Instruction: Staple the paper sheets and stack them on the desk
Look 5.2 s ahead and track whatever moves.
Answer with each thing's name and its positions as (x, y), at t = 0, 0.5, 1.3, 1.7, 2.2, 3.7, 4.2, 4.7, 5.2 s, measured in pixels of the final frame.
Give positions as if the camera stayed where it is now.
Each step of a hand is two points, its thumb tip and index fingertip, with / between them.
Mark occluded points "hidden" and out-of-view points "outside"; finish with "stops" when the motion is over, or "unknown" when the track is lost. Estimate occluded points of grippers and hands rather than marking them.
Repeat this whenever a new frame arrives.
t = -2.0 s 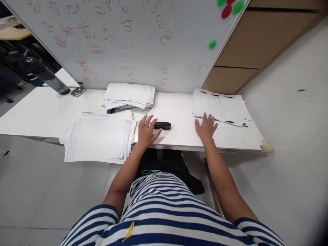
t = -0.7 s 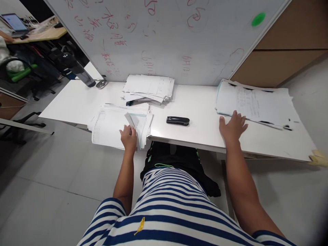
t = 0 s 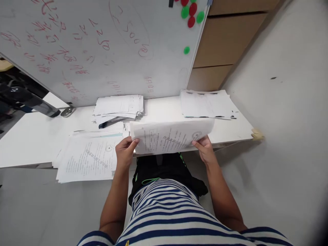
white printed paper set: (170, 137) (165, 140) (167, 133) (180, 135) (200, 143) (182, 144) (182, 142) (188, 141) (201, 135)
left hand: (138, 139)/(136, 140) (141, 141)/(137, 138) (143, 145)/(140, 142) (151, 140)/(146, 132) (155, 134)/(154, 130) (163, 115)/(163, 113) (173, 122)/(168, 114) (158, 135)/(156, 129) (156, 135)/(155, 129)
right hand: (193, 140)/(196, 129) (189, 140)/(189, 138) (186, 145)/(186, 142) (203, 146)/(203, 147) (217, 157)/(219, 155) (204, 150)/(204, 149) (203, 149)/(203, 146) (210, 147)/(211, 144) (223, 147)/(223, 144)

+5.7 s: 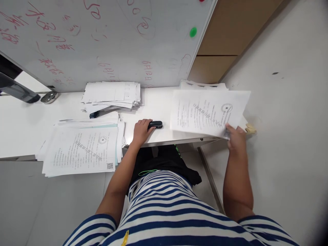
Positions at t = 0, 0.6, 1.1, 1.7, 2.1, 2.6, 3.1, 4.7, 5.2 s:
white printed paper set: (208, 113) (204, 99) stops
left hand: (154, 127)/(152, 121) (154, 126)/(152, 120) (155, 130)/(148, 118) (119, 135)/(107, 131) (116, 134)/(108, 132) (118, 135)/(108, 132) (115, 134)/(108, 131) (113, 129)/(116, 126) (114, 127)/(116, 126)
right hand: (225, 124)/(227, 121) (192, 108)/(199, 101) (186, 110)/(194, 103) stops

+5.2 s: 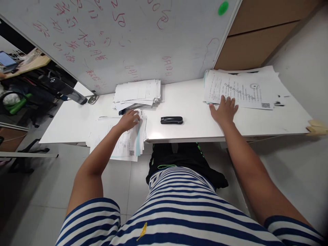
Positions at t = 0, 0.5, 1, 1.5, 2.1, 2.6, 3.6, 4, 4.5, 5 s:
printed paper set with light blue sheet: (115, 137) (115, 136) (123, 135) (153, 133) (185, 116) (181, 115) (182, 115) (181, 117) (229, 132) (212, 135)
left hand: (137, 122)/(139, 121) (138, 122)/(138, 121) (131, 112)/(131, 112) (172, 106)/(171, 98) (155, 121)/(156, 120) (154, 123)/(152, 120) (157, 124)/(154, 123) (156, 125)/(154, 124) (176, 121)/(174, 111) (177, 123)/(176, 116)
right hand: (211, 104)/(222, 96) (211, 104)/(222, 97) (211, 102)/(221, 94) (184, 119)/(182, 119) (212, 121)/(211, 117) (210, 120)/(211, 117) (203, 122)/(204, 119) (200, 126)/(202, 124) (246, 150)/(248, 148) (233, 150)/(235, 148)

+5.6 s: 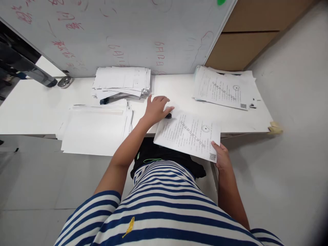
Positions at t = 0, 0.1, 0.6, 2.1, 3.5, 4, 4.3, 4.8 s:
printed paper set with light blue sheet: (189, 135) (188, 134) (187, 133) (228, 89) (222, 91) stops
left hand: (172, 107)/(170, 103) (176, 102)/(174, 99) (168, 96)/(168, 94) (162, 115)/(158, 112) (162, 114)/(158, 112) (131, 120)/(124, 114) (123, 126)/(113, 119) (125, 125)/(115, 121)
right hand: (210, 141)/(210, 139) (209, 142)/(209, 140) (207, 144)/(206, 141) (250, 96)/(261, 92) (215, 101)/(222, 100) (217, 101)/(229, 97) stops

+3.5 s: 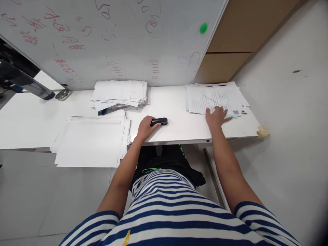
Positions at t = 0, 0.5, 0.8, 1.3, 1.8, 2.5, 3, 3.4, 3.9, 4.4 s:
blank white paper set: (91, 141) (91, 141) (91, 141) (91, 141) (91, 141) (91, 141) (91, 141) (87, 143) (87, 142) (136, 132)
left hand: (159, 123)/(156, 120) (129, 129)/(123, 124) (121, 136)/(111, 129) (124, 134)/(113, 131) (121, 134)/(114, 131) (124, 133)/(120, 125) (121, 122)/(122, 124) (118, 122)/(119, 125) (112, 122)/(117, 126) (168, 131)/(160, 126)
right hand: (208, 109)/(214, 108) (209, 109)/(219, 105) (209, 110)/(220, 105) (209, 110)/(219, 106) (209, 109)/(219, 106) (208, 108)/(218, 106) (209, 110)/(218, 106) (209, 110)/(219, 106) (210, 109)/(219, 104) (170, 134)/(166, 130)

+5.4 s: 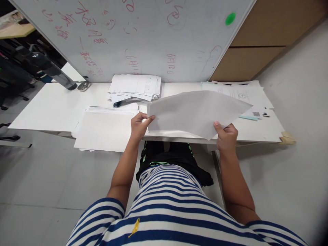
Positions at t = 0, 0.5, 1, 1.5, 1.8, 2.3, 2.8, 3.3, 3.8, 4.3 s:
blank white paper set: (191, 115) (185, 112) (184, 117) (183, 117) (192, 118) (188, 122) (211, 134) (214, 132) (199, 134) (198, 132)
left hand: (153, 116)/(147, 120) (151, 115)/(150, 118) (156, 119)/(152, 116) (158, 120)/(156, 118) (160, 121)/(157, 119) (162, 120)/(158, 116) (169, 119)/(168, 113) (172, 119)/(170, 115) (172, 122)/(172, 116) (185, 105)/(183, 104)
right hand: (214, 122)/(214, 121) (211, 121)/(211, 120) (211, 124)/(211, 122) (204, 128)/(205, 127) (205, 129)/(207, 127) (202, 129)/(205, 126) (224, 149)/(226, 146) (229, 147)/(232, 144) (215, 145)/(216, 143) (219, 142)/(219, 142)

